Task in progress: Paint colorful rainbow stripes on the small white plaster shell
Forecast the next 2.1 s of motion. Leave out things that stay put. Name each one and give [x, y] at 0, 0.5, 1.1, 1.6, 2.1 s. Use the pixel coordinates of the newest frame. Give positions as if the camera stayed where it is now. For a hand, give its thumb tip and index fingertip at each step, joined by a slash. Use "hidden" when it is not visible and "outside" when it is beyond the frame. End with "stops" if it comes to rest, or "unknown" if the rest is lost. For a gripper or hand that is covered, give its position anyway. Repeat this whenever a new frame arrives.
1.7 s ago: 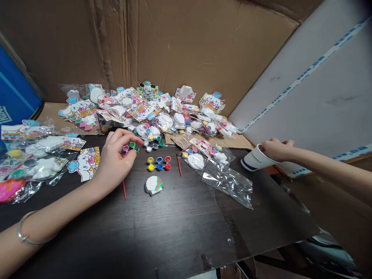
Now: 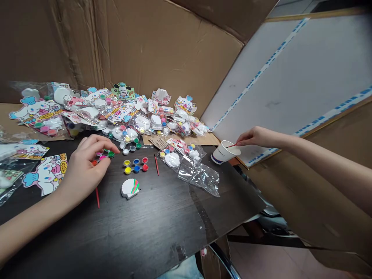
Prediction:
right hand: [233, 145]/[237, 148] [234, 142]/[243, 145] [235, 142]/[245, 144] [236, 141]/[239, 145] [228, 145]/[234, 147]

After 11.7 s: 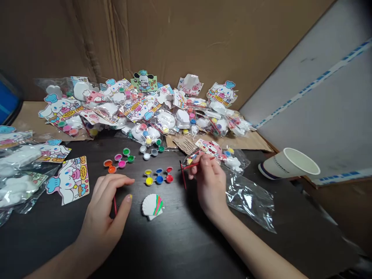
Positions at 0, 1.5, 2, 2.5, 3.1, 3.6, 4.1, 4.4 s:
red-handled paintbrush: [196, 164] [183, 171] [184, 171] [185, 172] [176, 187] [174, 186] [174, 185] [172, 188]
left hand: [125, 191]/[133, 186] [128, 196]/[138, 193] [130, 198]/[138, 193] [134, 201]/[141, 193] [141, 213]/[151, 189] stops
right hand: [201, 153]/[194, 164] [180, 165]/[178, 174] [180, 166]/[178, 176] [184, 166]/[181, 176] [177, 181]/[175, 191] [173, 180]/[171, 192] stops

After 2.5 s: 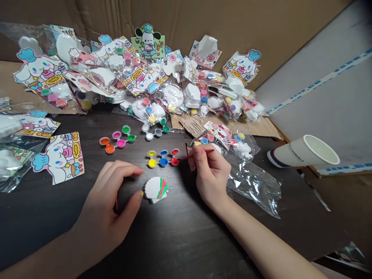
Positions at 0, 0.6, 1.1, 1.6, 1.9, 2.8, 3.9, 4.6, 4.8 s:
red-handled paintbrush: [195, 154] [185, 170] [182, 169] [181, 168] [179, 172] [180, 175] [180, 178] [179, 181] [179, 181]
left hand: [135, 185]/[142, 176] [141, 196]/[153, 171] [143, 196]/[154, 172] stops
right hand: [195, 147]/[189, 158] [187, 164]/[183, 175] [181, 162]/[177, 176] [180, 162]/[176, 175] [179, 163]/[175, 177] [180, 167]/[175, 179] [179, 170]/[176, 181] [178, 172]/[176, 184] [178, 172]/[176, 185]

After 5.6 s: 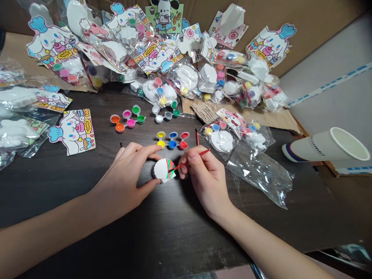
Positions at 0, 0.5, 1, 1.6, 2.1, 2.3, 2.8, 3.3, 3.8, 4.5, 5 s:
red-handled paintbrush: [188, 161] [189, 162] [189, 164] [196, 157] [188, 158] [187, 157] [187, 159] [187, 159] [188, 159] [190, 159] [192, 153]
left hand: [152, 172]/[163, 149] [153, 172]/[163, 151] [152, 172]/[164, 150] [155, 178]/[162, 151] [153, 181]/[161, 150] [154, 179]/[162, 149] [155, 179]/[162, 149] [154, 179]/[163, 149] [156, 179]/[163, 149] [156, 180]/[163, 150] [153, 178]/[163, 150]
right hand: [189, 150]/[185, 164] [189, 150]/[185, 165] [190, 154]/[184, 167] [192, 153]/[186, 165] [183, 151]/[181, 164] [182, 150]/[179, 165] [180, 151]/[178, 166] [182, 151]/[179, 168] [183, 151]/[180, 168] [182, 152]/[180, 169] [185, 144]/[184, 158]

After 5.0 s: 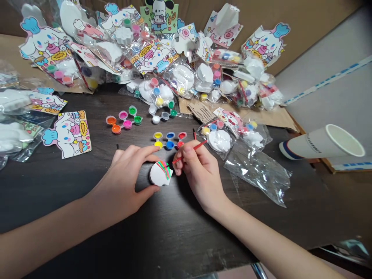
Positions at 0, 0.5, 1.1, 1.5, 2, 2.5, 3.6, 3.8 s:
red-handled paintbrush: [188, 153] [180, 148] [179, 149] [179, 150] [180, 149] [178, 151] [200, 131] [196, 133]
right hand: [181, 144]/[181, 159] [173, 141]/[172, 154] [171, 144]/[171, 158] [172, 144]/[172, 159] [172, 143]/[171, 157] [171, 142]/[172, 158] [193, 127]/[190, 138] [189, 127]/[186, 139]

